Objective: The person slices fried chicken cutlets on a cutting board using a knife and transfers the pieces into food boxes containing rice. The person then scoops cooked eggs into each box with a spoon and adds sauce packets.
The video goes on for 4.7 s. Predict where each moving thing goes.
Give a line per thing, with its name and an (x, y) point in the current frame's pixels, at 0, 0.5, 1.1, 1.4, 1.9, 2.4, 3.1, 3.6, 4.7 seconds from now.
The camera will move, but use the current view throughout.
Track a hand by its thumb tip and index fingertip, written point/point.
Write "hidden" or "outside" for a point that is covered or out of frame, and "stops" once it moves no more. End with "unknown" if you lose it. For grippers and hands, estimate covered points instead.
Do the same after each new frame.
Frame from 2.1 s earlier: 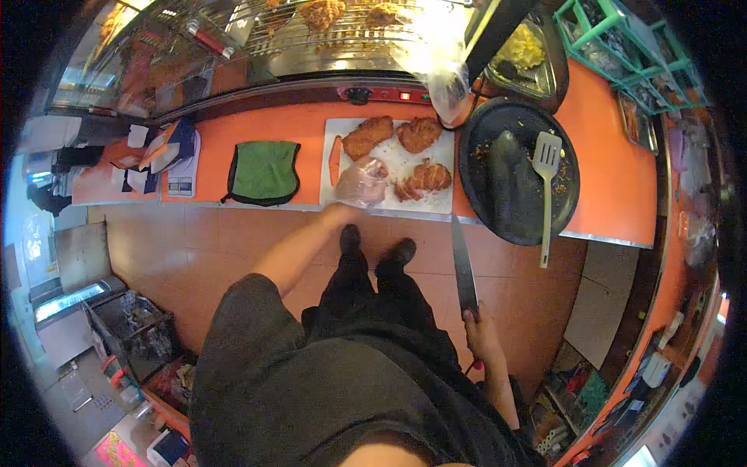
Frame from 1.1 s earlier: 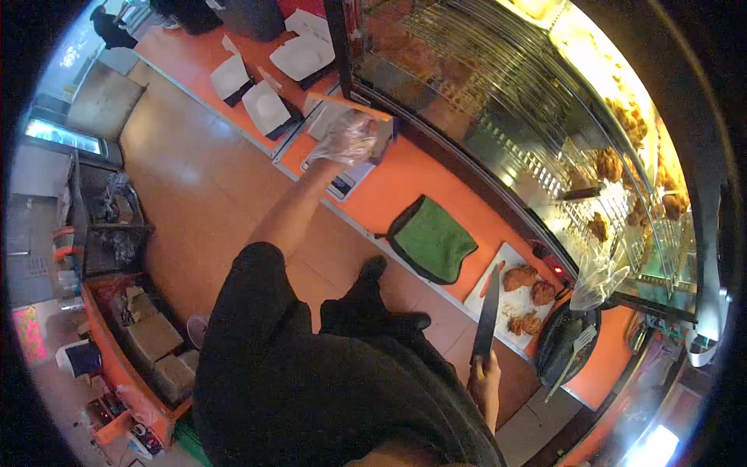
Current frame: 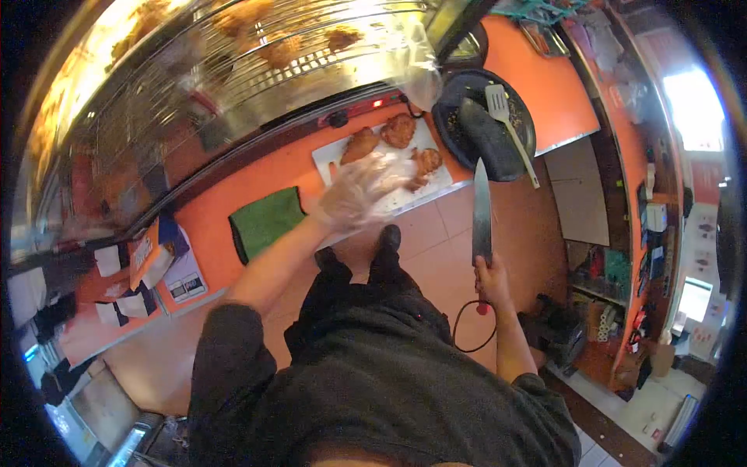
large knife with red handle: (482, 228) (509, 232) (511, 216) (507, 223) (442, 230) (428, 265) (491, 207) (386, 164) (384, 162)
sliced fried chicken cutlet: (424, 166) (418, 171) (379, 158) (221, 283) (131, 299) hidden hidden hidden hidden
long fried chicken cutlet: (360, 146) (360, 146) (360, 146) (360, 146) (360, 146) (360, 146) (360, 147) (376, 171) (376, 171)
left hand: (383, 209)/(403, 175) (430, 195)/(429, 172) (384, 148)/(377, 146) (204, 273)/(206, 271) (127, 292)/(126, 293) (138, 306)/(130, 302) (373, 160)/(355, 142) (431, 189)/(428, 180) (424, 193)/(422, 186)
right hand: (476, 259)/(478, 261) (513, 257)/(511, 259) (512, 245)/(510, 239) (504, 258)/(505, 237) (452, 271)/(459, 250) (429, 299)/(432, 289) (501, 235)/(501, 239) (437, 206)/(434, 199) (430, 207)/(429, 198)

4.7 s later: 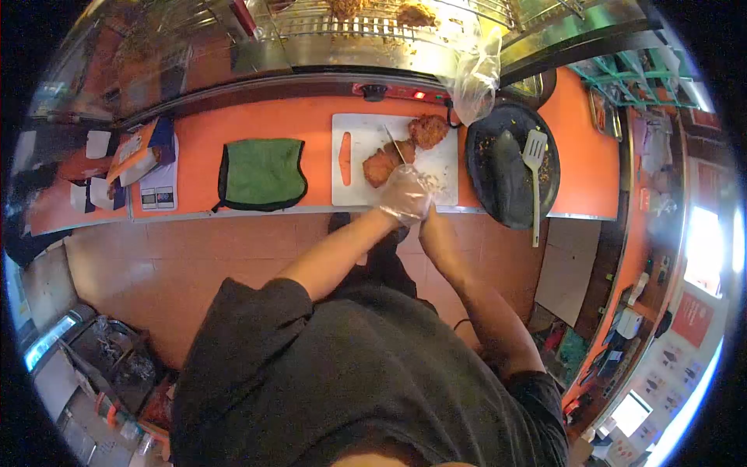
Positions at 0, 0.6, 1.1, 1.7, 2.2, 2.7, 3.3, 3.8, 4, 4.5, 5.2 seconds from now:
large knife with red handle: (400, 155) (412, 149) (410, 154) (387, 163) (382, 164) (374, 176) (389, 197) (448, 215) (467, 221) (471, 232) (433, 185)
round fried chicken cutlet: (427, 131) (427, 131) (427, 131) (427, 131) (427, 131) (427, 131) (427, 131) (427, 131) (427, 131) (447, 153) (432, 181)
left hand: (426, 202)/(427, 196) (435, 204)/(435, 196) (433, 197)/(429, 192) (412, 204)/(410, 200) (421, 217)/(413, 212) (407, 220)/(404, 214) (371, 179)/(368, 171) (357, 189)/(345, 162) (401, 177)/(389, 140) (447, 168)/(449, 146) (453, 232)/(448, 225)
right hand: (426, 219)/(428, 210) (433, 223)/(437, 208) (427, 218)/(432, 201) (418, 222)/(419, 222) (416, 239)/(418, 229) (409, 240)/(405, 239) (410, 233)/(413, 231) (454, 248)/(452, 247) (466, 254)/(464, 254) (462, 265)/(461, 267) (447, 251)/(449, 244)

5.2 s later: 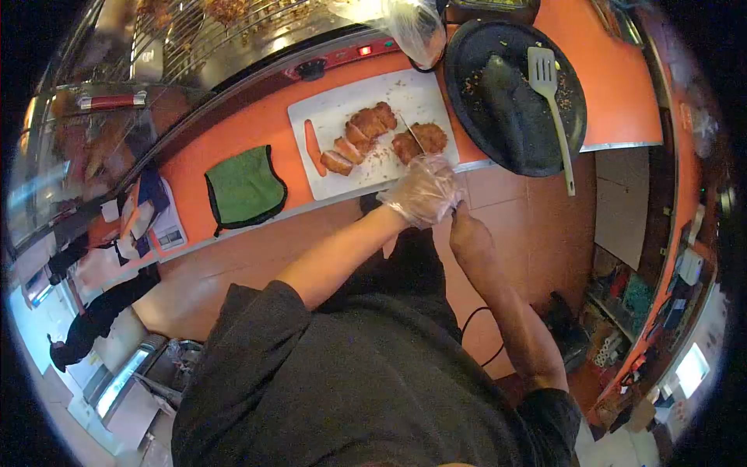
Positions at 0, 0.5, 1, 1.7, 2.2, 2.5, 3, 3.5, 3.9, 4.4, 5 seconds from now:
large knife with red handle: (420, 147) (423, 136) (430, 135) (447, 133) (428, 137) (418, 155) (414, 153) (404, 159) (403, 153) (468, 201) (480, 220)
left hand: (456, 199)/(450, 190) (461, 190)/(462, 178) (460, 190)/(456, 181) (467, 192)/(462, 185) (469, 199)/(468, 183) (452, 204)/(450, 196) (447, 206)/(451, 196) (436, 219)/(442, 208) (440, 201)/(444, 193) (402, 178)/(397, 163) (372, 186)/(365, 175)
right hand: (457, 221)/(460, 212) (457, 218)/(461, 209) (459, 207)/(462, 200) (463, 218)/(468, 206) (464, 227)/(466, 212) (456, 227)/(457, 214) (454, 233)/(457, 230) (437, 237)/(438, 231) (435, 224)/(441, 221) (476, 243)/(476, 244) (487, 247)/(488, 249)

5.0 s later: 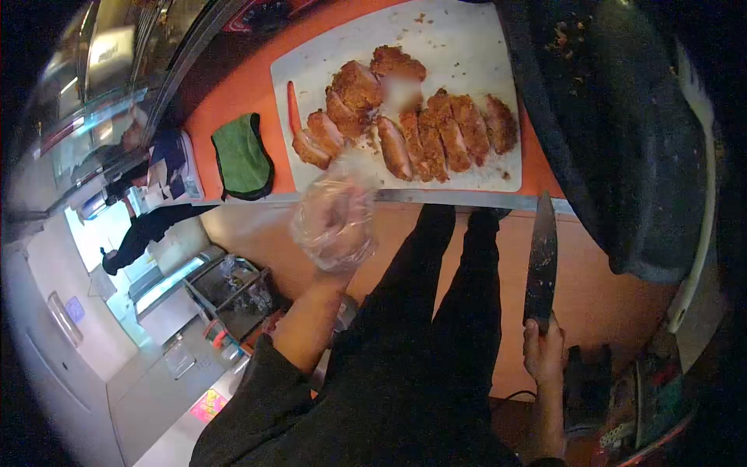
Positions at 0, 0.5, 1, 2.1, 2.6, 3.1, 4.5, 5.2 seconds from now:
large knife with red handle: (542, 274) (548, 276) (552, 272) (547, 271) (548, 270) (541, 266) (545, 286) (542, 302)
long fried chicken cutlet: (351, 105) (347, 104) (349, 104) (342, 96) (344, 95) (347, 85) (347, 84) (338, 87)
left hand: (360, 193)/(347, 176) (335, 152)/(304, 110) (321, 146)/(301, 116) (317, 124)/(316, 97) (334, 128)/(316, 94) (360, 90)/(348, 54) (337, 146)/(351, 94) (345, 154)/(399, 70)
right hand: (530, 320)/(533, 320) (533, 320)/(537, 315) (533, 318)/(533, 318) (530, 314)/(535, 319) (529, 318)/(532, 314) (530, 314)/(532, 313) (538, 337)/(546, 319) (529, 360)/(535, 351)

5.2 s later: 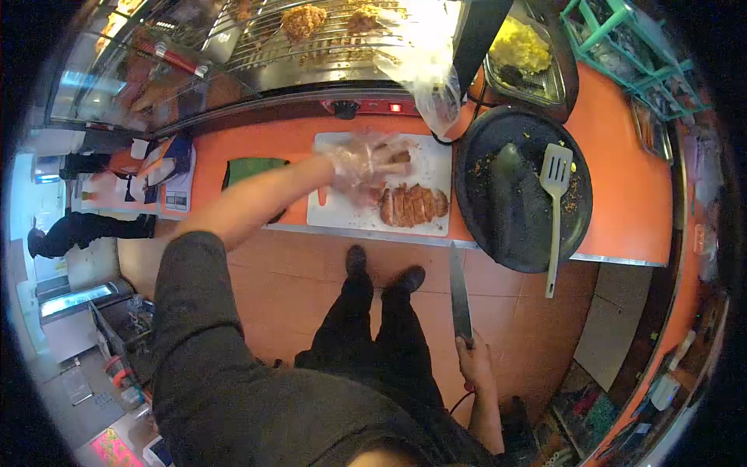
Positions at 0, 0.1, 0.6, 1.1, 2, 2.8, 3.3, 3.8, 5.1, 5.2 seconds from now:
large knife with red handle: (460, 304) (455, 303) (460, 316) (465, 298) (311, 282) (286, 310) (391, 351) (407, 363) (410, 347) (411, 347)
long fried chicken cutlet: (376, 169) (376, 170) (345, 166) (225, 194) (130, 184) stops
round fried chicken cutlet: (413, 205) (413, 205) (413, 205) (413, 205) (413, 205) (413, 205) (413, 205) (421, 205) (425, 205) (428, 204)
left hand: (368, 204)/(408, 171) (366, 203)/(407, 175) (361, 177)/(362, 167) (200, 191)/(225, 169) (128, 181)/(128, 179) (125, 174)/(120, 171) (283, 224)/(289, 195) (400, 221)/(413, 194) (414, 222)/(421, 190) (414, 218)/(427, 188)
right hand: (459, 340)/(460, 337) (458, 340)/(461, 336) (456, 349)/(459, 346) (457, 330)/(456, 336) (295, 281)/(301, 290) (274, 328)/(277, 337) (371, 362)/(370, 366) (394, 372)/(391, 374) (397, 357)/(396, 361) (396, 357)/(395, 360)

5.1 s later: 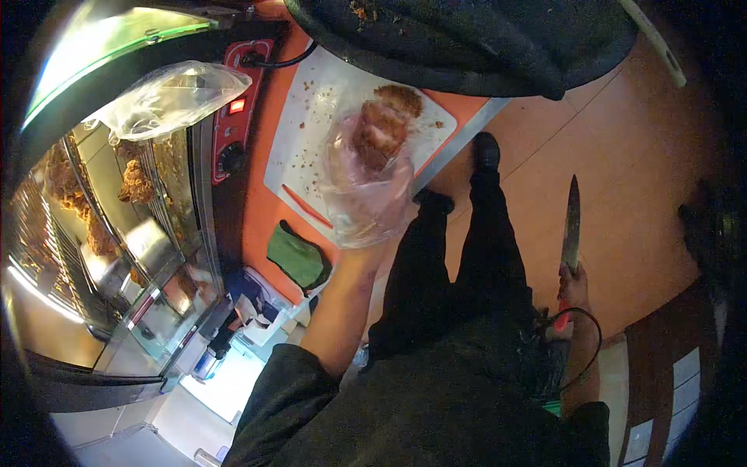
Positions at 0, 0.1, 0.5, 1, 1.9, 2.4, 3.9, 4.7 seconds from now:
large knife with red handle: (571, 239) (572, 239) (573, 241) (587, 253) (555, 236) (437, 267) (255, 201) (196, 369)
round fried chicken cutlet: (383, 126) (376, 128) (379, 140) (357, 139) (272, 188) (216, 330) hidden hidden
left hand: (403, 154)/(358, 119) (391, 155)/(350, 117) (383, 182)/(329, 131) (374, 182)/(389, 126) (249, 191)/(264, 182) (210, 329)/(211, 324) (194, 387)/(197, 343) (192, 373)/(175, 332)
right hand: (564, 263)/(566, 267) (563, 264)/(564, 268) (565, 262)/(567, 267) (580, 279)/(581, 278) (500, 203)/(508, 198) (397, 241)/(408, 231) (340, 174)/(320, 150) (146, 304)/(141, 298)

